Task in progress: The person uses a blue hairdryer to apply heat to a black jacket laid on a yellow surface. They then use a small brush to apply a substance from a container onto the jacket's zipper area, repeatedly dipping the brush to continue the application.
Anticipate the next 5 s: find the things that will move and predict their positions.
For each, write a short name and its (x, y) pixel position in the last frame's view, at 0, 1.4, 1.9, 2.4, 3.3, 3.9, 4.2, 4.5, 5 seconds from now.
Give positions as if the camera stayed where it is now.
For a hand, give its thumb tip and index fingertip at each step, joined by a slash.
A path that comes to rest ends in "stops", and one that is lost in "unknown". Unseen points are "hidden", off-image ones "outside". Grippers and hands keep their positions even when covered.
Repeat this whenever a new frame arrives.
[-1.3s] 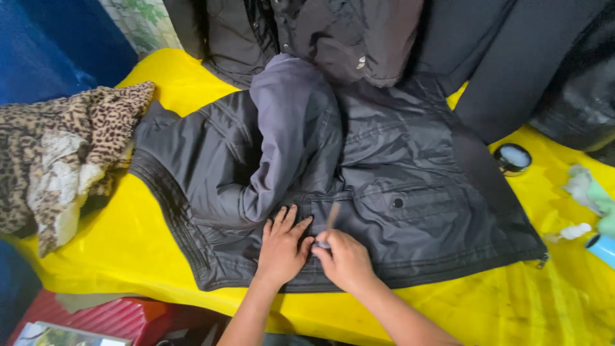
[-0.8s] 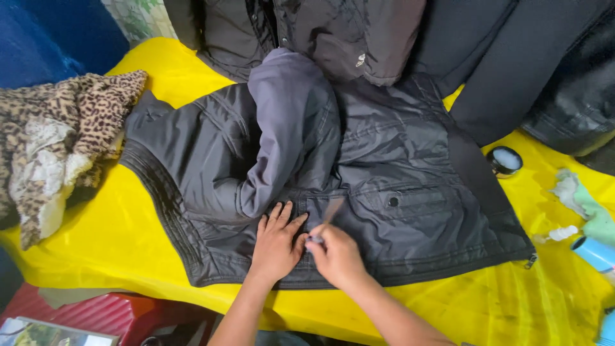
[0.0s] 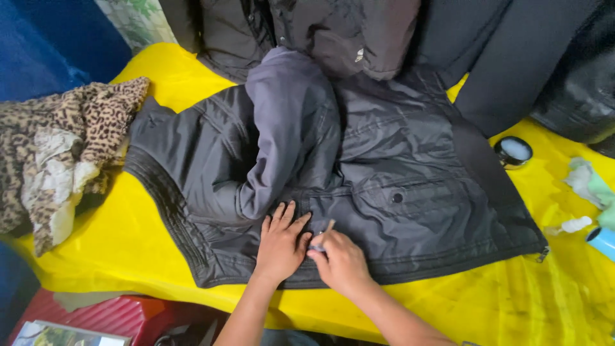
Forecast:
thin wooden brush with cloth-wrapped tip: (325, 234) (341, 244) (341, 234) (370, 217) (337, 237) (335, 229) (375, 226) (366, 229) (380, 224)
right hand: (312, 248)/(316, 245) (325, 254)/(329, 249) (323, 243)/(327, 235) (340, 237)/(344, 229) (319, 247)/(323, 243) (320, 244)/(325, 238) (349, 237)/(356, 231) (338, 240)/(342, 234) (350, 238)/(357, 231)

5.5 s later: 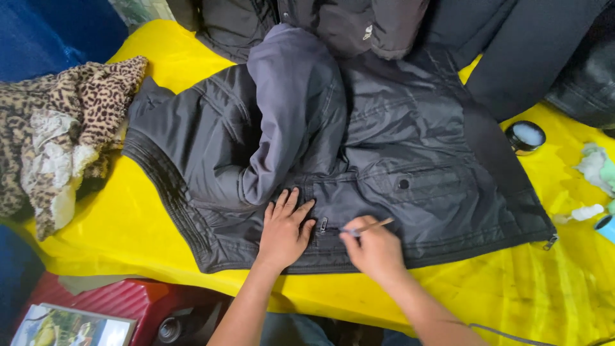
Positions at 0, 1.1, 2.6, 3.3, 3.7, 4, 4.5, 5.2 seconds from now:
thin wooden brush with cloth-wrapped tip: (368, 227) (354, 229) (415, 219) (414, 220) (412, 225) (415, 222) (416, 226) (420, 230)
right hand: (344, 236)/(348, 232) (330, 237)/(334, 232) (393, 223)/(397, 219) (389, 227)/(396, 221) stops

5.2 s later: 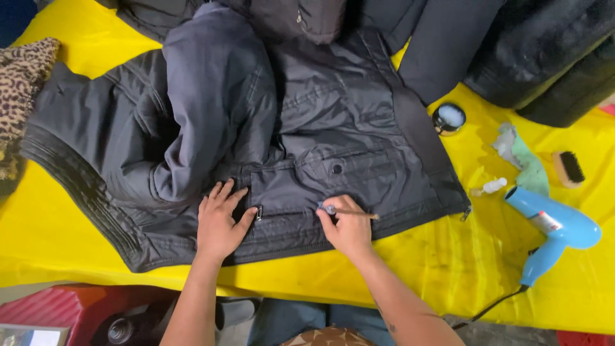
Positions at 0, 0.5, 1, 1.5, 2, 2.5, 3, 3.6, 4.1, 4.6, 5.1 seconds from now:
thin wooden brush with cloth-wrapped tip: (349, 212) (376, 196) (353, 210) (342, 224) (369, 236) (436, 213) (437, 213) (438, 218) (457, 203) (389, 173) (563, 208)
black padded jacket: (264, 152) (264, 152) (264, 152) (264, 152) (264, 152) (264, 152) (250, 149) (250, 153) (250, 152) (251, 152) (251, 142)
left hand: (256, 207)/(247, 190) (259, 209)/(248, 190) (266, 218)/(248, 192) (265, 214)/(251, 191) (321, 223)/(319, 197) (267, 150)/(239, 106) (134, 91)/(116, 71) (128, 119)/(107, 106) (318, 165)/(319, 155) (342, 179)/(332, 155) (363, 236)/(363, 216)
right hand: (320, 210)/(326, 206) (327, 205)/(332, 198) (319, 212)/(324, 208) (315, 218)/(319, 217) (339, 224)/(344, 221) (392, 204)/(398, 202) (392, 206)/(397, 203) (393, 208)/(397, 205) (403, 180)/(404, 175) (349, 164)/(353, 158) (502, 172)/(503, 170)

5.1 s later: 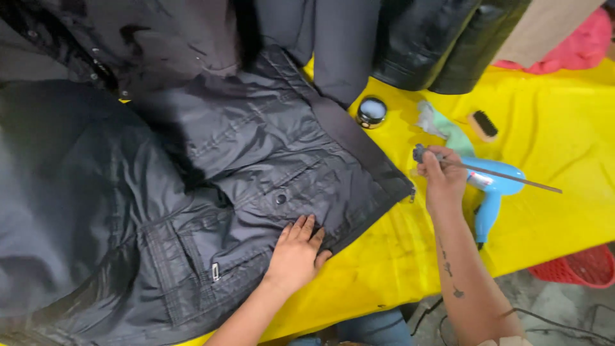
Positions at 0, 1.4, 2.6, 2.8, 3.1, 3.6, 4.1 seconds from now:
thin wooden brush with cloth-wrapped tip: (483, 170) (383, 81) (395, 74) (380, 108) (362, 164) (370, 183) (351, 187)
black padded jacket: (183, 197) (185, 201) (185, 201) (185, 201) (185, 201) (185, 208) (184, 220)
left hand: (327, 252)/(321, 232) (300, 211)/(289, 192) (299, 211)/(289, 193) (299, 211)/(287, 195) (292, 215)/(287, 204) (306, 285)/(301, 261) (299, 281)/(295, 278)
right hand: (426, 153)/(427, 150) (371, 98)/(380, 91) (370, 95)/(379, 91) (356, 115)/(363, 104) (325, 170)/(327, 159) (328, 190)/(331, 179) (305, 199)/(306, 188)

